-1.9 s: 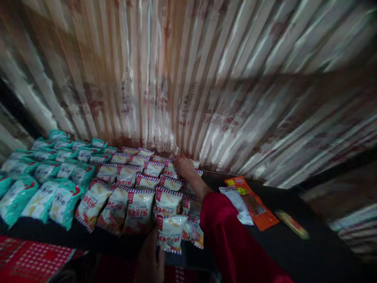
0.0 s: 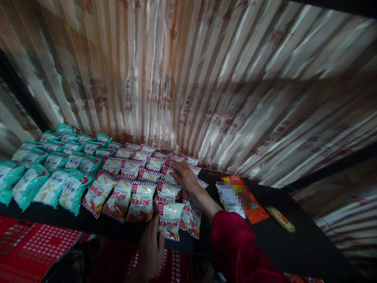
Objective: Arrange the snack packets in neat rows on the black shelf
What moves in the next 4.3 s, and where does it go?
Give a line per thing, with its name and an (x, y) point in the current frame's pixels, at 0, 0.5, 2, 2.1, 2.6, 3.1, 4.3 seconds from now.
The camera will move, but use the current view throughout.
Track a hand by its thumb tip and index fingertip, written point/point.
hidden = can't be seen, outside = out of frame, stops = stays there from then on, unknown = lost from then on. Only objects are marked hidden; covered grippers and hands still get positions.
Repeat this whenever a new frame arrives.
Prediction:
white snack packet with striped edges: (170, 220) (170, 220) (176, 207) (176, 206) (172, 204) (170, 204) (165, 208)
left hand: (160, 232)/(159, 216) (160, 232)/(159, 216) (164, 215)/(165, 201) (163, 215)/(164, 200) (152, 220)/(151, 205) (149, 211)/(140, 197) (147, 213)/(140, 199)
right hand: (172, 173)/(170, 165) (177, 186)/(180, 184) (184, 209)/(188, 195) (178, 214)/(184, 198) (174, 212)/(188, 198) (171, 213)/(185, 200) (168, 216)/(180, 202)

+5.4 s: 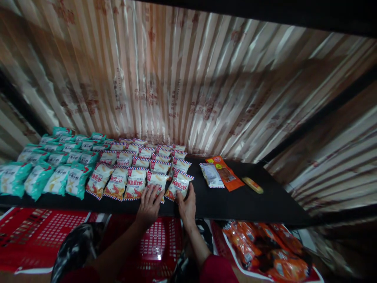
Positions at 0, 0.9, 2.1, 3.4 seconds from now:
white snack packet with striped edges: (179, 186) (182, 185) (184, 191) (193, 200)
left hand: (157, 202)/(164, 192) (171, 211)/(179, 201) (177, 202)/(173, 188) (186, 206)/(183, 192)
right hand: (180, 191)/(190, 184) (181, 192)/(191, 185) (184, 200)/(191, 188) (212, 189)/(210, 184)

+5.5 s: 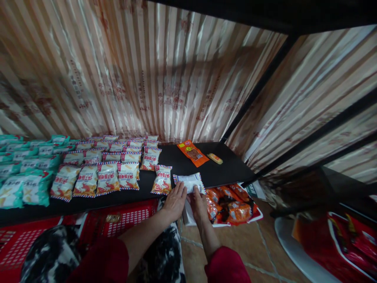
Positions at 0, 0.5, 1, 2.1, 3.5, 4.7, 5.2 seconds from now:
white snack packet with striped edges: (190, 184) (191, 188) (187, 195) (128, 213) (117, 229) (121, 219) (131, 211)
left hand: (181, 201)/(186, 188) (182, 204)/(188, 192) (179, 211)/(185, 201) (123, 231)/(136, 221) (118, 235)/(127, 218) (119, 211)/(125, 201) (128, 208)/(134, 202)

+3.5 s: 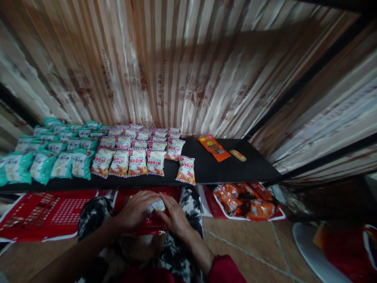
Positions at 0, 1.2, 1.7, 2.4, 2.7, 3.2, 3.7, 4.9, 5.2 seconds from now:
white snack packet with striped edges: (156, 206) (159, 201) (168, 193) (183, 173) (190, 165) (199, 158) (193, 150) (186, 142) (185, 140)
left hand: (155, 212)/(161, 199) (159, 191)/(160, 184) (165, 190)/(165, 187) (169, 182)/(167, 176) (172, 178)/(170, 172) (182, 175)/(180, 168) (181, 168)/(177, 161) (174, 163)/(170, 156) (174, 160)/(170, 152)
right hand: (159, 214)/(157, 193) (165, 204)/(163, 197) (171, 197)/(168, 194) (179, 179)/(175, 174) (183, 173)/(177, 170) (191, 168)/(188, 164) (188, 162)/(185, 161) (183, 157)/(181, 157) (181, 154)/(182, 153)

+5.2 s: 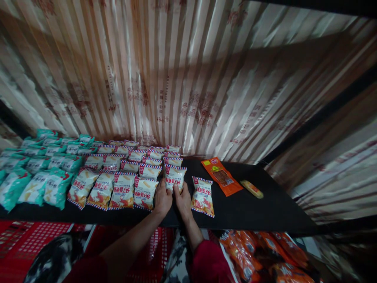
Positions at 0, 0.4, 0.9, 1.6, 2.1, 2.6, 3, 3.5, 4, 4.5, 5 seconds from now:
white snack packet with striped edges: (203, 197) (203, 197) (203, 197) (201, 193) (201, 198) (188, 197) (175, 191) (173, 191) (170, 191) stops
left hand: (167, 189)/(164, 178) (169, 188)/(165, 177) (171, 206)/(172, 191) (169, 208)/(174, 195) (174, 216)/(181, 206) (175, 208)/(176, 199) (164, 210)/(165, 195) (162, 228)/(167, 210) (160, 235)/(169, 222) (150, 231)/(156, 218) (150, 228)/(158, 217)
right hand: (177, 184)/(178, 181) (176, 184)/(180, 179) (176, 184)/(179, 178) (202, 193)/(211, 187) (198, 203)/(213, 197) (184, 207)/(203, 196) (170, 201)/(187, 190) (170, 202)/(181, 191) (170, 202)/(177, 192) stops

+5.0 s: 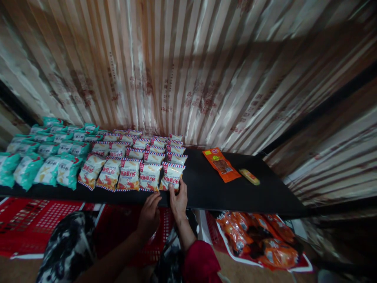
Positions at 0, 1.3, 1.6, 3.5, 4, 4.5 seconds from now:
white snack packet with striped edges: (172, 177) (173, 175) (171, 174) (170, 170) stops
left hand: (156, 207)/(162, 198) (174, 198)/(182, 188) stops
right hand: (173, 185)/(178, 178) (188, 175)/(185, 168) (186, 174)/(183, 166) (190, 150)/(185, 147) unknown

